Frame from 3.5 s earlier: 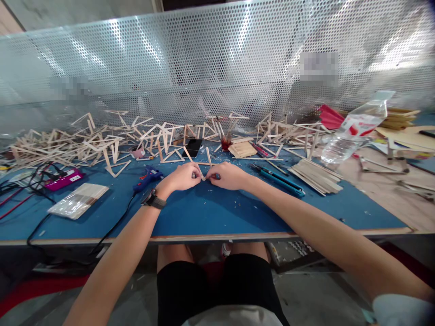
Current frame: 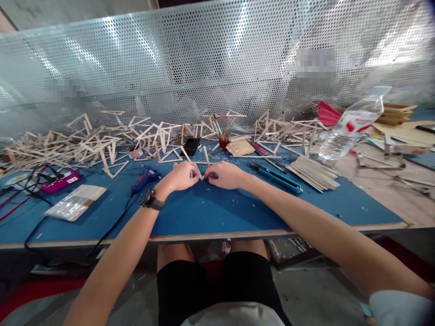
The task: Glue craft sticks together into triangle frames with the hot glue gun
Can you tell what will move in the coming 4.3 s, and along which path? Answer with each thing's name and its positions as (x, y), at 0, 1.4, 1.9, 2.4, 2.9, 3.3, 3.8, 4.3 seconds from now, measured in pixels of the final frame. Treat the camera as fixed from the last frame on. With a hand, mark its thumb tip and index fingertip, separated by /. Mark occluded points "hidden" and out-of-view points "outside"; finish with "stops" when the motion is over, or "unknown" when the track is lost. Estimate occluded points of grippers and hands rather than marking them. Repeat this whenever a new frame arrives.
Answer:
left hand: (198, 176)/(198, 182) (198, 177)/(198, 182) (198, 176)/(198, 179) (198, 173)/(199, 173) (197, 174)/(200, 173) (200, 175)/(200, 174) (201, 169)/(200, 172) (200, 162)/(199, 166)
right hand: (212, 179)/(206, 180) (212, 180)/(206, 180) (211, 179)/(206, 178) (201, 180)/(199, 178) (202, 174)/(201, 177) (205, 170)/(203, 173) (204, 165)/(204, 168) (203, 170)/(201, 173)

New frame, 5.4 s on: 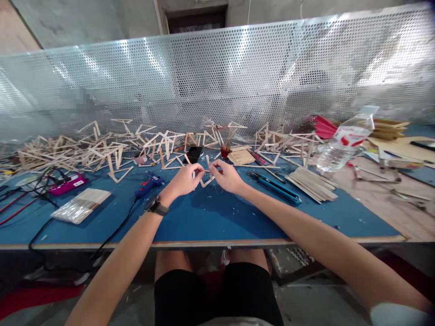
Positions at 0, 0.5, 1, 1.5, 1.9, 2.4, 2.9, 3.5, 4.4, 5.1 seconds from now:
right hand: (211, 166)/(210, 171) (208, 177)/(206, 179) (209, 165)/(205, 169) (203, 179)/(199, 183) (210, 167)/(207, 171) (207, 168)/(204, 173) (205, 181)/(200, 185) (208, 176)/(206, 179) (205, 170)/(203, 176) (206, 170)/(204, 175)

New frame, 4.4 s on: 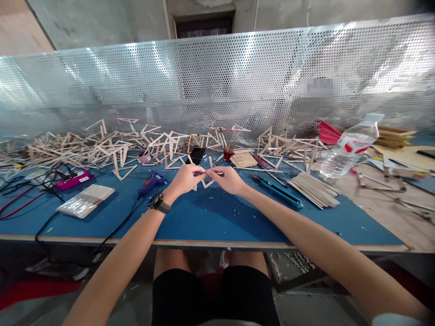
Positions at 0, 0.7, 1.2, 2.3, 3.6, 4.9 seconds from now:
right hand: (208, 171)/(206, 177) (209, 171)/(207, 176) (212, 166)/(210, 173) (210, 186)/(209, 185) (213, 182)/(211, 184) (216, 185)/(216, 187)

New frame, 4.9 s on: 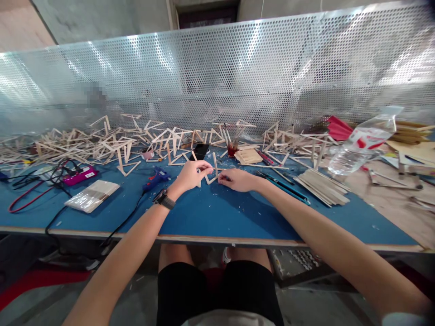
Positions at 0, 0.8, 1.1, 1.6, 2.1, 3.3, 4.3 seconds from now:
right hand: (219, 182)/(220, 184) (215, 173)/(217, 178) (214, 173)/(216, 179) (218, 166)/(219, 172) (216, 170)/(213, 172) (213, 177)/(210, 171) (213, 175)/(213, 174)

